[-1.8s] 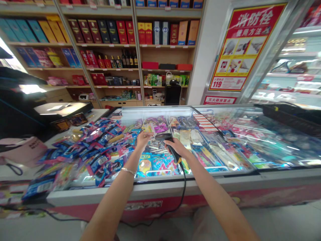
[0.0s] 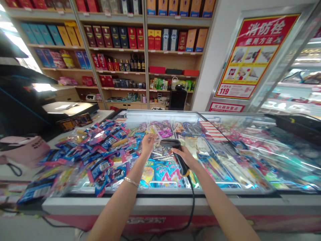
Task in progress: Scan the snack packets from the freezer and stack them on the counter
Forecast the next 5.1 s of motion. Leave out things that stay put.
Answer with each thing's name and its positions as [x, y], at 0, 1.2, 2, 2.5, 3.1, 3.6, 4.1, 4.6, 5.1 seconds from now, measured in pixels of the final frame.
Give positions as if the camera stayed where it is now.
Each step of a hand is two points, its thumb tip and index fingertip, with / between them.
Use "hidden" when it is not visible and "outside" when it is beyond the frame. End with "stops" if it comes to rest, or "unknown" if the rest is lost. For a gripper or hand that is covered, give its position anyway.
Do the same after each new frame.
right hand: [172, 148]/[170, 153] [171, 149]/[172, 153] [170, 151]/[172, 154] [170, 154]/[172, 155] [170, 153]/[173, 155] [171, 152]/[172, 154] [172, 151]/[176, 156] stops

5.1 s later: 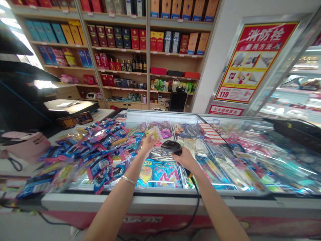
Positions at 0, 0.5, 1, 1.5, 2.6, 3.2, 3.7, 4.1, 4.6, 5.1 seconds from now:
black and orange barcode scanner: [175, 149] [177, 150] [160, 145] [131, 154] [134, 153] [184, 154] [284, 179] [291, 188] [290, 190] [276, 188]
clear packet with yellow snack: [154, 135] [154, 135] [108, 108] [82, 132] [81, 132] hidden hidden hidden hidden hidden
blue and pink snack packet: hidden hidden hidden hidden hidden hidden [263, 160] [263, 160] [267, 171] [258, 178]
left hand: [161, 138]/[156, 133] [161, 138]/[156, 134] [113, 114]/[109, 108] [90, 131]/[87, 128] [93, 133]/[91, 128] [137, 126]/[136, 121] [218, 146]/[213, 139] [245, 169]/[245, 159] [254, 184]/[249, 173] [245, 187]/[233, 175]
right hand: [172, 154]/[175, 158] [170, 153]/[173, 156] [153, 140]/[154, 143] [124, 146]/[125, 151] [127, 147]/[128, 151] [178, 146]/[178, 149] [273, 167]/[272, 170] [281, 175]/[282, 179] [281, 176]/[280, 181] [264, 177]/[266, 180]

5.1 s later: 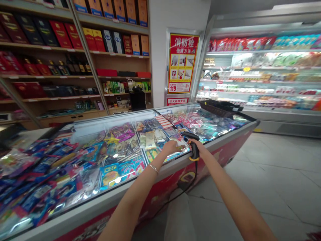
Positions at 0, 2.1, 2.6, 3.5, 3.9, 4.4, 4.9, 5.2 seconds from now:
black and orange barcode scanner: [193, 143] [133, 144] [134, 141] [84, 160] [84, 163] [79, 169] [89, 161] [126, 154]
blue and pink snack packet: [181, 141] [113, 141] [103, 136] [5, 155] [4, 157] [7, 158] [4, 156] hidden
left hand: [182, 151]/[176, 146] [118, 142]/[117, 138] [110, 138]/[108, 133] [32, 151]/[21, 147] [32, 153]/[35, 149] [34, 155]/[39, 152] [29, 150]/[33, 148] [74, 140]/[77, 138]
right hand: [188, 139]/[189, 141] [130, 140]/[129, 143] [130, 136]/[129, 140] [73, 161]/[76, 162] [73, 163]/[76, 164] [68, 169]/[72, 169] [79, 162]/[82, 161] [119, 150]/[120, 152]

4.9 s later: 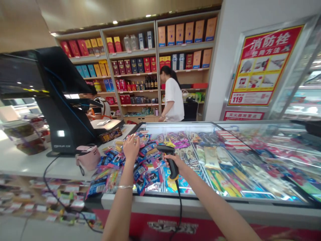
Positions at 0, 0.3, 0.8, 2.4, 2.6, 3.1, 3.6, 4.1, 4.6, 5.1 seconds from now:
black and orange barcode scanner: [171, 159] [204, 166] [306, 190] [254, 172] [217, 164] [184, 154] [185, 157] stops
blue and pink snack packet: hidden hidden hidden [204, 151] [178, 145] [161, 141] stops
left hand: [139, 138]/[139, 136] [162, 138]/[162, 136] [238, 153]/[235, 150] [209, 156]/[204, 147] [185, 151]/[180, 142] [165, 146]/[161, 138] [161, 148]/[161, 138] [159, 149]/[162, 137] [162, 146]/[161, 138] [164, 149]/[160, 134]
right hand: [165, 157]/[165, 157] [198, 159]/[197, 161] [291, 178]/[291, 181] [244, 163]/[245, 168] [210, 156]/[211, 160] [179, 149]/[179, 151] [180, 151]/[179, 154] stops

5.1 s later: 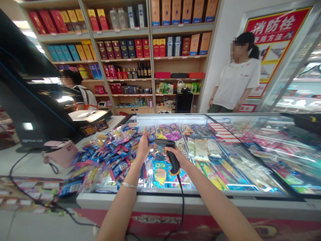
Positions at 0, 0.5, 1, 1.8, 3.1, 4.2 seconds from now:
black and orange barcode scanner: [171, 153] [171, 153] [171, 153] [173, 150] [144, 158] [315, 178]
blue and pink snack packet: [149, 137] [151, 136] [151, 137] [140, 131] [102, 143] hidden
left hand: [151, 144]/[146, 127] [149, 145]/[147, 127] [149, 145]/[149, 128] [143, 135]/[134, 123] [108, 144]/[106, 139] [244, 148]/[245, 141]
right hand: [165, 148]/[165, 151] [166, 147]/[165, 150] [165, 147]/[165, 149] [167, 143]/[167, 147] [139, 151]/[139, 156] [305, 167]/[304, 170]

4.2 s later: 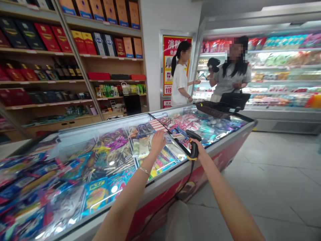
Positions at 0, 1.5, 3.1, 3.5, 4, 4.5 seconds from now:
black and orange barcode scanner: [194, 143] [177, 148] [106, 165] [107, 164] [98, 159] [54, 176]
clear packet with yellow snack: hidden [130, 137] [85, 150] [84, 150] [37, 151] outside
left hand: [164, 137]/[165, 131] [135, 141]/[136, 139] [90, 150]/[89, 146] [89, 150]/[89, 147] [45, 152]/[49, 143] outside
right hand: [190, 139]/[190, 140] [173, 143]/[175, 145] [102, 164]/[101, 165] [103, 164]/[101, 163] [95, 156]/[92, 159] [54, 171]/[50, 177]

